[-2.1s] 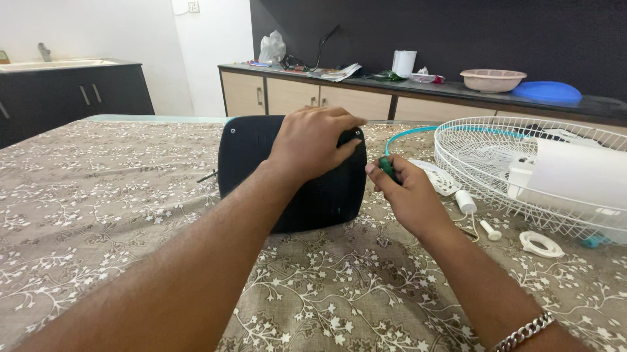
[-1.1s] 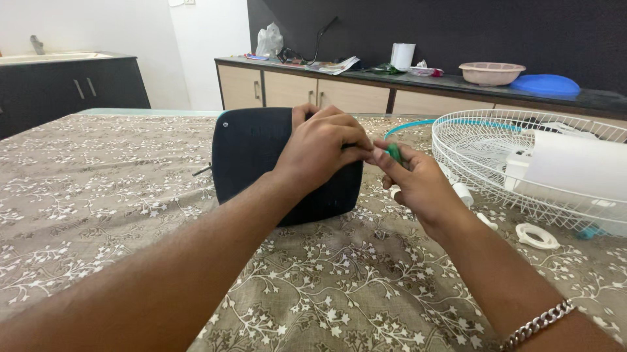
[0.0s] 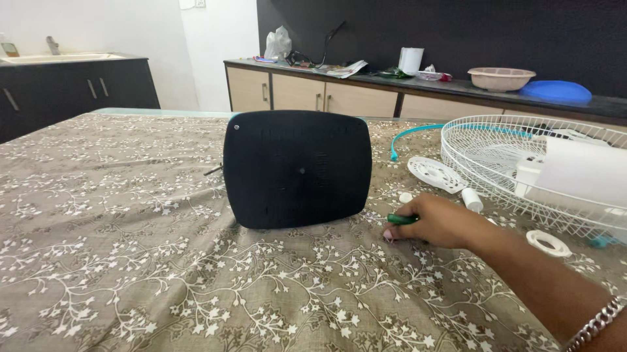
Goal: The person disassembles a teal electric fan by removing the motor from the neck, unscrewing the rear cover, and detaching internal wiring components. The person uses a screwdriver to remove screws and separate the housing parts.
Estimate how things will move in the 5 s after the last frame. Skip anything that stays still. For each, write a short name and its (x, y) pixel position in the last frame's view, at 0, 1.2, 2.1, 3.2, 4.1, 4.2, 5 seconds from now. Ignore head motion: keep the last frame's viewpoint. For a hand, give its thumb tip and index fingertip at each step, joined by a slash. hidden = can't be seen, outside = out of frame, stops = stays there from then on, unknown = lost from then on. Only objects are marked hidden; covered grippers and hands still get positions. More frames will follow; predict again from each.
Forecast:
green-handled screwdriver: (404, 219) (400, 205) (386, 136) (286, 129) (277, 141) (278, 140) (264, 140)
black vented base cover: (298, 170) (298, 170) (298, 170) (312, 176) stops
left hand: (231, 304)/(234, 292) (210, 224)/(210, 204) (192, 143)/(173, 127) (265, 141)/(256, 119) (266, 142)/(253, 121) (265, 142)/(253, 123) (260, 141)/(260, 134)
right hand: (385, 237)/(391, 233) (379, 218)/(389, 220) (377, 135)/(362, 151) (272, 137)/(274, 123) (268, 146)/(272, 131) (268, 146)/(272, 132) (252, 145)/(243, 121)

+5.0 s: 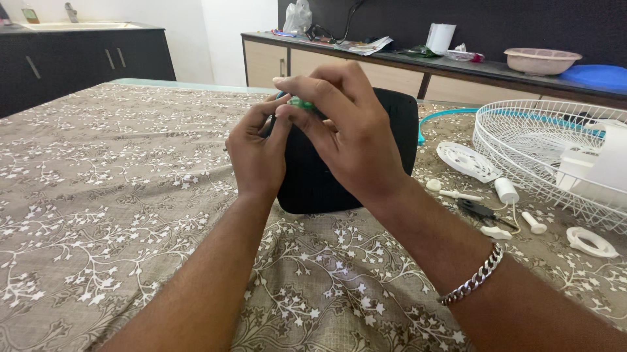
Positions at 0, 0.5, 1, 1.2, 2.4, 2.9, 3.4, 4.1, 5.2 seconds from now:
green-handled screwdriver: (301, 103) (285, 104) (294, 113) (290, 107) (289, 99) hidden hidden hidden (432, 180)
small silver screw: (284, 103) (282, 104) hidden hidden hidden hidden hidden (287, 103) (416, 203)
left hand: (288, 109)/(288, 101) (284, 114)/(272, 93) (286, 117)/(274, 95) (286, 114)/(273, 92) (285, 111)/(282, 93) (283, 117)/(281, 93) (284, 115)/(281, 94) (289, 103)/(282, 103) (418, 207)/(415, 191)
right hand: (287, 108)/(279, 77) (286, 117)/(271, 84) (277, 119)/(266, 91) (286, 119)/(273, 92) (292, 113)/(278, 79) (291, 128)/(278, 108) (286, 118)/(274, 100) (381, 54)/(371, 47) (425, 188)/(416, 192)

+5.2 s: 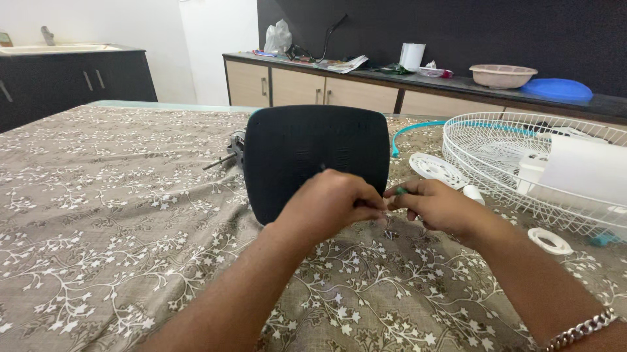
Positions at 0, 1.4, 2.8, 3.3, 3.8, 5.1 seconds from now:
green-handled screwdriver: (401, 192) (398, 60) (369, 73) (414, 153) (395, 208) (398, 207)
black vented base cover: (317, 164) (309, 163) (304, 180) (306, 176) (302, 178) (293, 245)
left hand: (384, 218)/(381, 203) (288, 113)/(269, 100) (326, 149)/(322, 111) (295, 153)/(274, 138) (257, 172)/(233, 157) (215, 229)/(235, 220)
right hand: (395, 199)/(387, 203) (421, 23)/(406, 23) (368, 43)/(362, 54) (400, 134)/(392, 143) (392, 201)/(394, 193) (404, 246)/(381, 238)

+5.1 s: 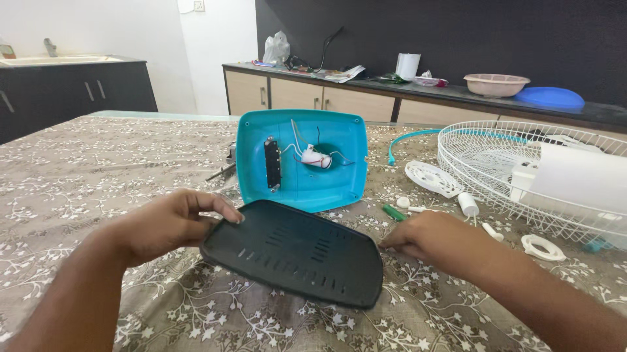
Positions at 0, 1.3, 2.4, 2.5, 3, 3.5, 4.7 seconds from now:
black vented base cover: (294, 251) (309, 274) (299, 276) (299, 276) (299, 276) (299, 276) (294, 276)
bunch of small silver screws: hidden (369, 236) (353, 241) (353, 241) (353, 241) (353, 237) (139, 211)
left hand: (218, 236)/(237, 227) (362, 238)/(343, 217) (335, 228)/(331, 215) (334, 237)/(329, 218) (341, 237)/(342, 226) (355, 250)/(354, 229) (238, 242)/(221, 239)
right hand: (403, 252)/(380, 245) (381, 234)/(395, 237) (341, 213)/(347, 217) (344, 206)/(352, 212) (391, 239)/(401, 239) (404, 246)/(402, 240) (366, 246)/(368, 238)

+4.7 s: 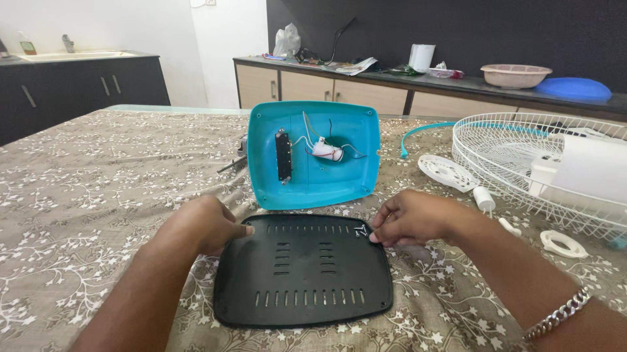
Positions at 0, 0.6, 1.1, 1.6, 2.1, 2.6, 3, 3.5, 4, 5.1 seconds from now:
green-handled screwdriver: (411, 209) (411, 209) (411, 209) (411, 209) (406, 199) (379, 143) (350, 124) (374, 133) (357, 150) (328, 165)
black vented base cover: (304, 267) (219, 275) (104, 264) (110, 258) stops
teal fan base housing: (313, 155) (313, 155) (313, 155) (313, 155) (313, 153) (313, 152) (319, 168) stops
white wired capacitor: (327, 152) (327, 152) (327, 152) (327, 152) (327, 152) (327, 152) (327, 152) (327, 152) (335, 163) (331, 166)
left hand: (248, 234)/(231, 231) (154, 237)/(155, 245) (23, 260)/(27, 274) unknown
right hand: (376, 239)/(377, 231) (353, 213)/(360, 220) (394, 197)/(396, 199) (423, 205)/(427, 205) (408, 210)/(409, 197) (384, 141)/(381, 140) (355, 126)/(364, 112) (365, 140)/(370, 129) (350, 163)/(360, 148) (338, 166)/(340, 145)

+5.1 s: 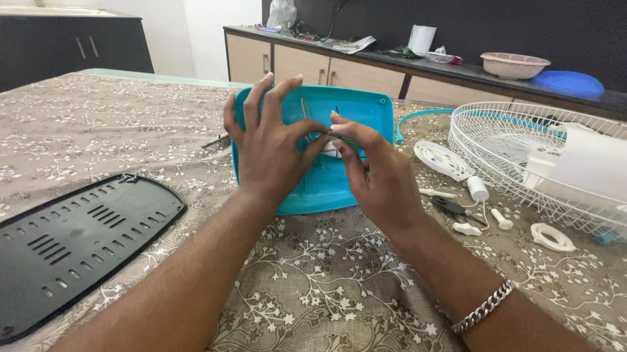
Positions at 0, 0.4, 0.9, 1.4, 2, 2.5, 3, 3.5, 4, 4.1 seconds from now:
green-handled screwdriver: (343, 139) (348, 147) (347, 140) (341, 141) (333, 142) (334, 141) (334, 149) (340, 141) (340, 131) (352, 127)
right hand: (337, 148)/(342, 125) (330, 149)/(332, 129) (346, 148)/(345, 112) (338, 155)/(333, 138) (333, 158)/(328, 145) (336, 155)/(330, 139) (332, 159)/(332, 137) (342, 151)/(336, 135) (343, 144)/(350, 110) (357, 131)/(365, 98)

